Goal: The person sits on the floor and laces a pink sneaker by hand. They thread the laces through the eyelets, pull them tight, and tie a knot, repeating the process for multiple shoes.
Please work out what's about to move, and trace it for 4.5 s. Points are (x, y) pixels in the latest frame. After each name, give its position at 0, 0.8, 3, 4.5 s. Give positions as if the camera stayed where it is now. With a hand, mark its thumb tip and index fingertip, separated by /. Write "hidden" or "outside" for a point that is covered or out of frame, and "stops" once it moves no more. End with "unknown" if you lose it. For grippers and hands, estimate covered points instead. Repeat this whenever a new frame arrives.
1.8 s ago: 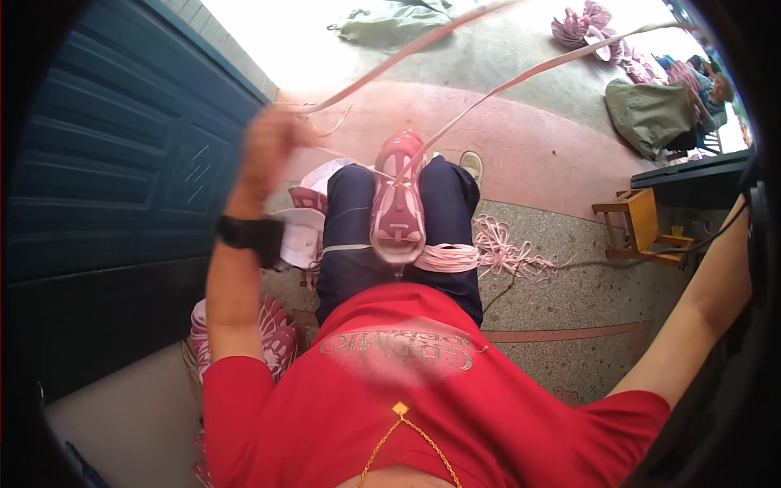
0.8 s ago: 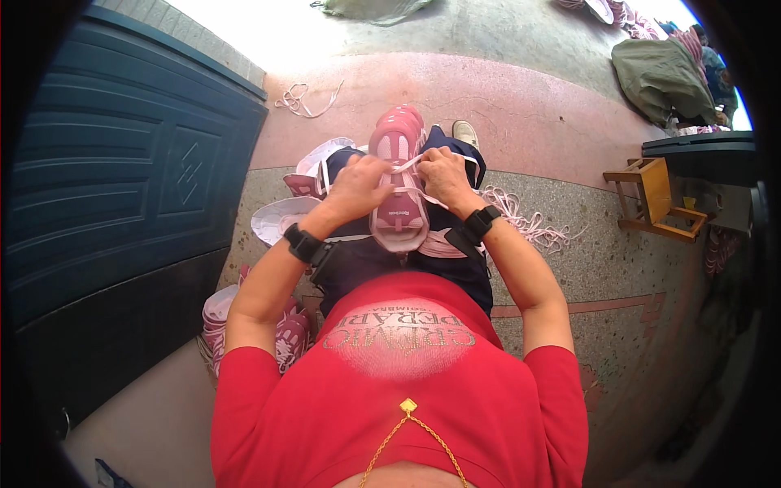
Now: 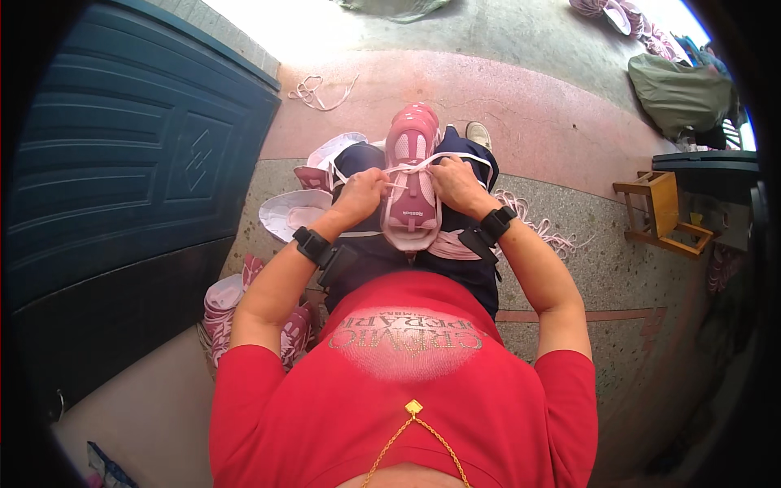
left hand: (386, 180)/(386, 182) (387, 168)/(382, 171) (392, 148)/(383, 149) (404, 138)/(393, 139)
right hand: (432, 178)/(434, 174) (433, 182)/(424, 173) (750, 179)/(745, 173) (445, 218)/(453, 223)

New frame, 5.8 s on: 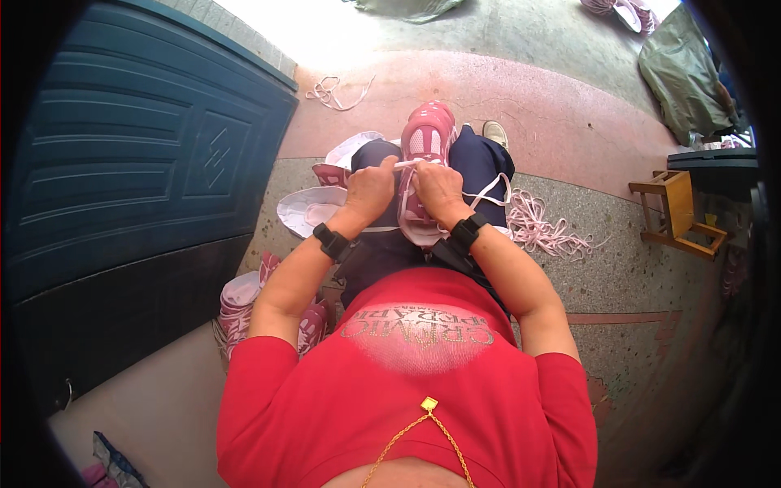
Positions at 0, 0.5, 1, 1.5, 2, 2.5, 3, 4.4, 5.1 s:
light pink shoelace: (410, 163) (409, 164) (434, 162) (433, 163) (429, 168) (443, 170) (428, 167) (430, 168) (434, 163)
left hand: (388, 171)/(390, 163) (397, 164)/(399, 160) (409, 155)/(411, 153) (227, 111)/(225, 123) (360, 136)/(364, 142) (422, 180)/(432, 166) (400, 174)/(402, 175) (417, 175)/(411, 173) (447, 150)/(440, 146)

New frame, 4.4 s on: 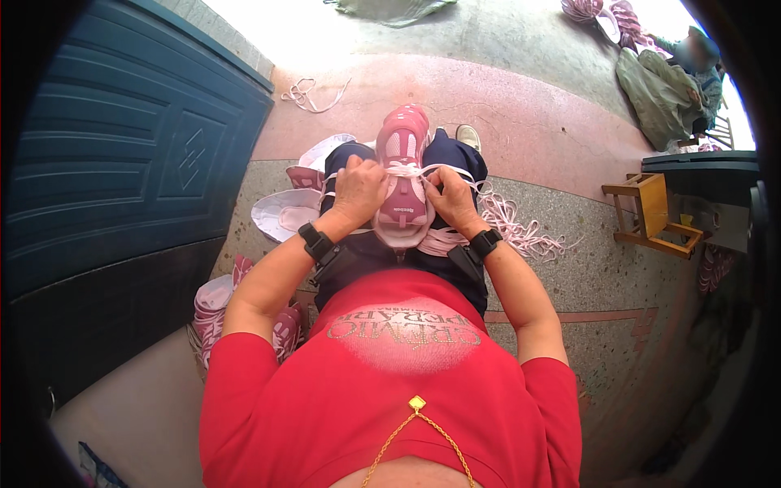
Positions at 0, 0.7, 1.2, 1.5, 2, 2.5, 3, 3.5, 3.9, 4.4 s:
left hand: (390, 178)/(385, 175) (421, 153)/(415, 149) (381, 154)/(382, 141) (375, 168)/(379, 149) (378, 154)/(380, 149) (252, 92)/(245, 109) (309, 126)/(309, 132) (381, 181)/(382, 180) (373, 184)/(370, 186) (380, 186)/(373, 184)
right hand: (430, 185)/(435, 184) (434, 173)/(428, 169) unknown

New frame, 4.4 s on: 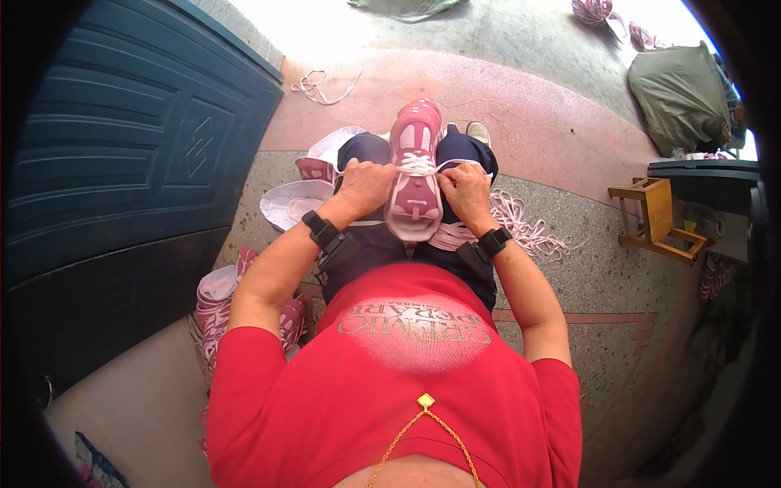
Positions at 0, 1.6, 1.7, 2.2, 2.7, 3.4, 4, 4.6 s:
left hand: (393, 179)/(386, 176) (409, 172)/(407, 169) (398, 179)/(396, 176) (415, 140)/(414, 140) (401, 171)/(401, 166) (410, 164)/(413, 163) (405, 180)/(398, 179) (423, 177)/(416, 175)

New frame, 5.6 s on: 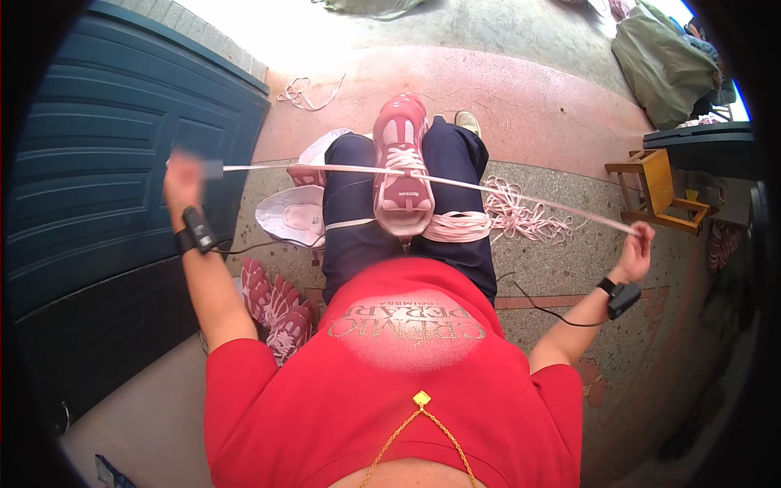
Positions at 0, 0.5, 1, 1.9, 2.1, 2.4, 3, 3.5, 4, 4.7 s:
left hand: (184, 151)/(186, 151) (354, 154)/(351, 160) (398, 138)/(389, 149) (390, 152)/(380, 161) (365, 152)/(360, 154) (366, 141)/(364, 148) (363, 150)/(357, 149) (391, 161)/(384, 169) (393, 170)/(388, 166) (396, 164)/(387, 162)
right hand: (644, 234)/(648, 231) (450, 159)/(451, 153) (426, 175)/(436, 181) (435, 179)/(444, 189) (439, 178)/(445, 181) (447, 185)/(449, 184) (444, 186)/(447, 185) (502, 184)/(502, 180) (448, 165)/(444, 164) (441, 176)/(443, 175)

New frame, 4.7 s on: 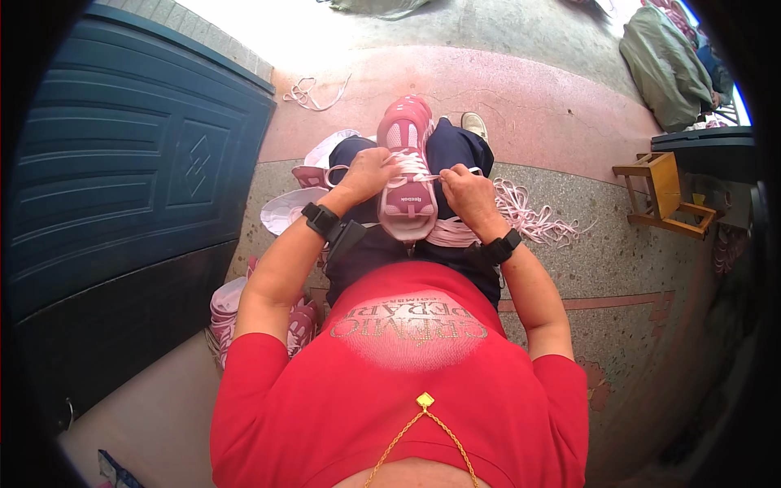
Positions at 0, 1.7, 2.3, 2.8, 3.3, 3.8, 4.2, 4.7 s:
left hand: (398, 168)/(389, 166) (396, 173)/(392, 167) (386, 163)/(385, 174) (400, 170)/(392, 169) (395, 159)/(387, 159) (403, 178)/(395, 167) (280, 116)/(284, 121) (204, 128)/(211, 123)
right hand: (444, 180)/(445, 179) (442, 185)/(445, 185) (442, 183)/(444, 184) (444, 183)/(446, 182) (447, 185)/(447, 181) (483, 187)/(477, 175) (512, 183)/(512, 178) (439, 183)/(443, 179)

